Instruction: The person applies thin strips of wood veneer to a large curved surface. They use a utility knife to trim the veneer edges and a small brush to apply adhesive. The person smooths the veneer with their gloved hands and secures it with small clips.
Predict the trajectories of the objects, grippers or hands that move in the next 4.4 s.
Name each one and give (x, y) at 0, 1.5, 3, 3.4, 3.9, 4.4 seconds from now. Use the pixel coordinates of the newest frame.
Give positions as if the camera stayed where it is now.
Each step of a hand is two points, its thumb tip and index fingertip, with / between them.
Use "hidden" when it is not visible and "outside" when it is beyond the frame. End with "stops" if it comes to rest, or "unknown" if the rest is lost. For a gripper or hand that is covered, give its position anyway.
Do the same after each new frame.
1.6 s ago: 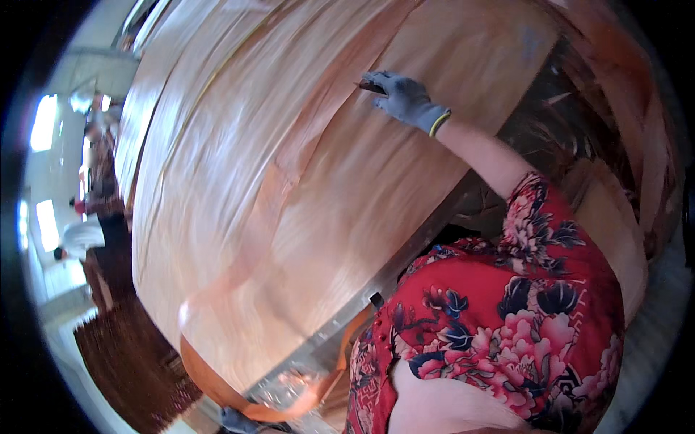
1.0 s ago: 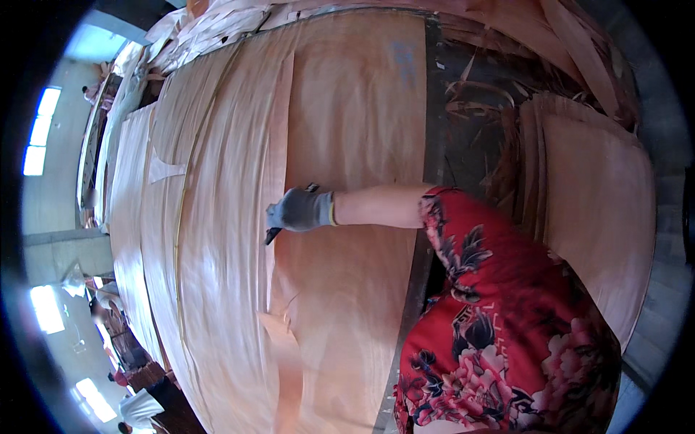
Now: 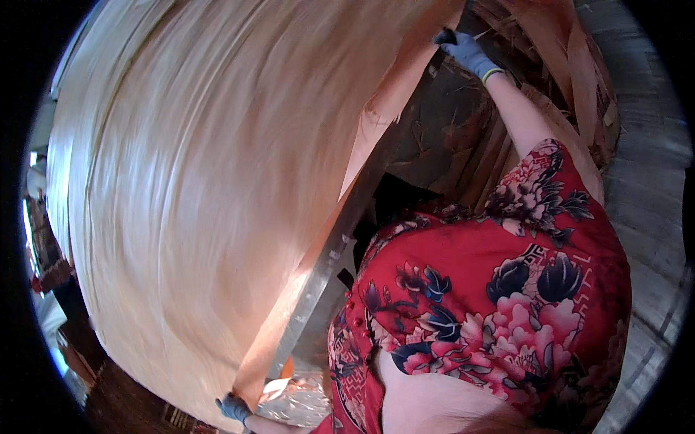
long reddish veneer strip: (320, 237) (349, 182) (310, 265) (329, 251) (321, 260) (349, 170)
dark utility knife: (445, 37) (434, 40) (475, 16) (491, 7) outside (295, 243)
left hand: (229, 394)/(221, 391) (203, 305)/(202, 309) (233, 367)/(231, 368) (248, 355)/(248, 357) (251, 344)/(251, 346) (236, 302)/(238, 307)
right hand: (445, 42)/(440, 37) (440, 44)/(438, 39) (471, 20)/(475, 12) (477, 14)/(481, 7) (468, 2)/outside (301, 251)/(300, 246)

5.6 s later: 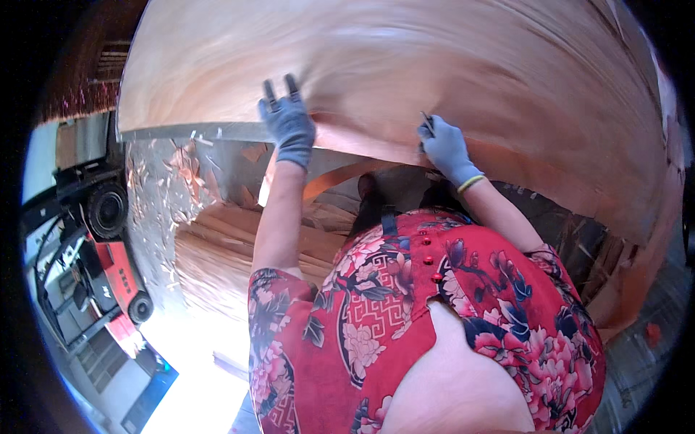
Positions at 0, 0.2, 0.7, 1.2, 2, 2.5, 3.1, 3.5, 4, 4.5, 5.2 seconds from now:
long reddish veneer strip: (396, 141) (384, 136) (360, 131) (250, 126) (301, 128) (264, 127) (243, 123) (205, 132) (153, 134) (166, 123) (192, 122)
dark utility knife: (428, 126) (433, 122) (436, 119) (434, 120) (437, 126) (327, 124) (304, 105) (315, 107) (315, 107) (313, 106) (305, 106)
left hand: (297, 109)/(288, 75) (323, 120)/(300, 85) (268, 178)/(280, 161) (156, 149)/(149, 141) (209, 128)/(199, 125) (212, 130)/(204, 128) (194, 150)/(203, 137) (145, 157)/(145, 147) (89, 152)/(90, 132) (109, 144)/(110, 128) (107, 137)/(109, 129)
right hand: (421, 127)/(428, 129) (416, 128)/(432, 127) (418, 126)/(434, 124) (419, 129)/(433, 128) (417, 131)/(433, 129) (315, 125)/(326, 122) (294, 109)/(303, 104) (304, 112)/(313, 108) (307, 113)/(314, 110) (304, 111)/(313, 110) (291, 111)/(307, 109)

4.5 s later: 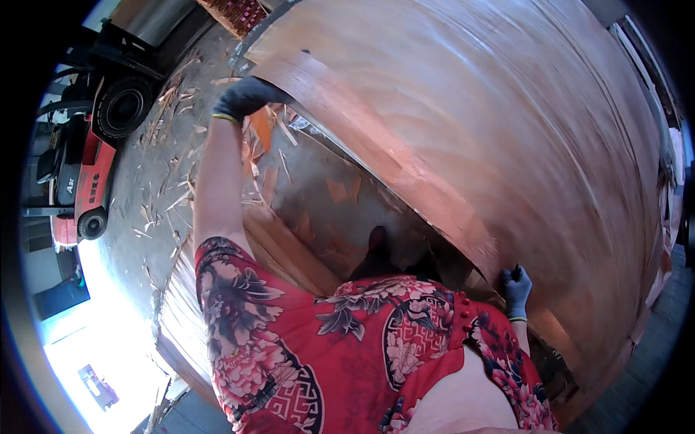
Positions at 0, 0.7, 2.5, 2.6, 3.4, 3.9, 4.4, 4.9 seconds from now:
long reddish veneer strip: (407, 176) (423, 208) (387, 187) (396, 182) (391, 175) (425, 206) (500, 209) (454, 144)
dark utility knife: (516, 273) (517, 275) (540, 290) (557, 297) (560, 308) (555, 300) (500, 179) (399, 80)
left hand: (285, 94)/(293, 70) (255, 65)/(260, 56) (245, 64)/(245, 62) (243, 52)/(244, 45) (256, 57)/(210, 35) (255, 49)/(254, 38) (283, 41)/(280, 25) (277, 33)/(284, 25)
right hand: (507, 270)/(512, 274) (506, 270)/(513, 274) (533, 284)/(535, 286) (547, 289)/(549, 293) (550, 303)/(552, 309) (549, 289)/(546, 300) (487, 168)/(496, 167) (398, 82)/(391, 81)

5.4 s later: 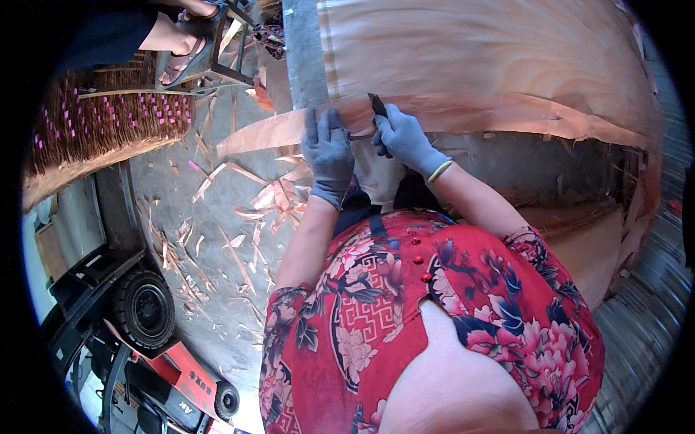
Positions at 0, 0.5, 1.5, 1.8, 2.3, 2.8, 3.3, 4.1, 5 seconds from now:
dark utility knife: (378, 109) (359, 119) (340, 125) (342, 138) (374, 108) (370, 103) (358, 110) (328, 110) (392, 109)
left hand: (342, 132)/(335, 112) (323, 134)/(318, 103) (329, 131)/(327, 103) (328, 133)/(332, 109) (322, 134)/(326, 106) (340, 169)/(337, 135) (350, 154)/(339, 130) (353, 139)/(342, 120) (357, 134)/(332, 111)
right hand: (381, 120)/(381, 122) (362, 128)/(366, 132) (339, 138)/(350, 142) (337, 152)/(348, 154) (363, 116)/(371, 127) (362, 108)/(371, 119) (369, 119)/(373, 114) (343, 116)/(343, 111) (378, 120)/(376, 113)

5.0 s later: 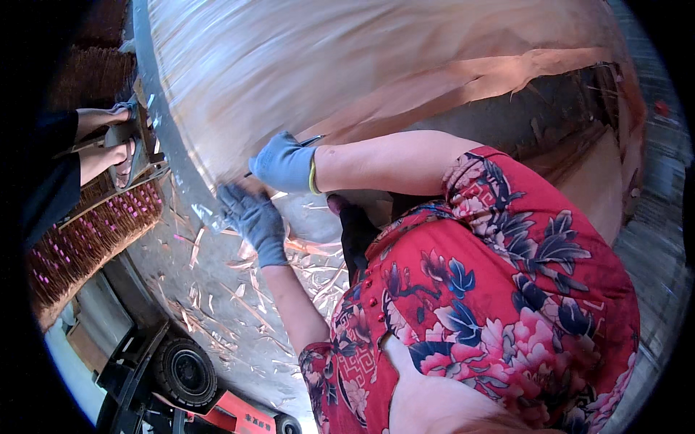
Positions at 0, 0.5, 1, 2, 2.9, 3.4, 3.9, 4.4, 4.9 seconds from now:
dark utility knife: (282, 152) (360, 114) (408, 89) (458, 117) (478, 123) (495, 73) (491, 100) (500, 101) (508, 106)
left hand: (260, 191)/(228, 183) (250, 203)/(222, 194) (345, 130)/(306, 115) (315, 172)/(286, 166) (359, 162)/(336, 145) (469, 79)/(457, 56) (396, 130)/(380, 106) (425, 122)/(403, 105) (451, 136)/(439, 117)
right hand: (273, 169)/(269, 164) (346, 128)/(342, 124) (388, 102)/(387, 98) (446, 119)/(445, 117) (469, 125)/(468, 122) (488, 75)/(486, 73) (482, 102)/(480, 101) (493, 103)/(492, 102) (501, 110)/(501, 108)

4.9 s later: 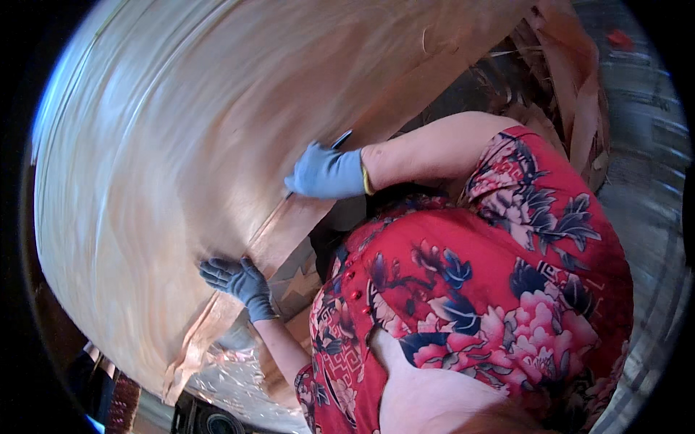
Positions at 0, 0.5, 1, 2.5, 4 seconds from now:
dark utility knife: (320, 163) (368, 137) (341, 167) (386, 163) (420, 154)
left hand: (243, 255)/(207, 258) (209, 283)/(178, 283) (280, 212)/(247, 204) (293, 208)/(265, 192) (255, 236)/(209, 241)
right hand: (305, 181)/(306, 176) (352, 147)/(353, 144) (321, 178)/(321, 175) (373, 171)/(371, 167) (407, 161)/(406, 157)

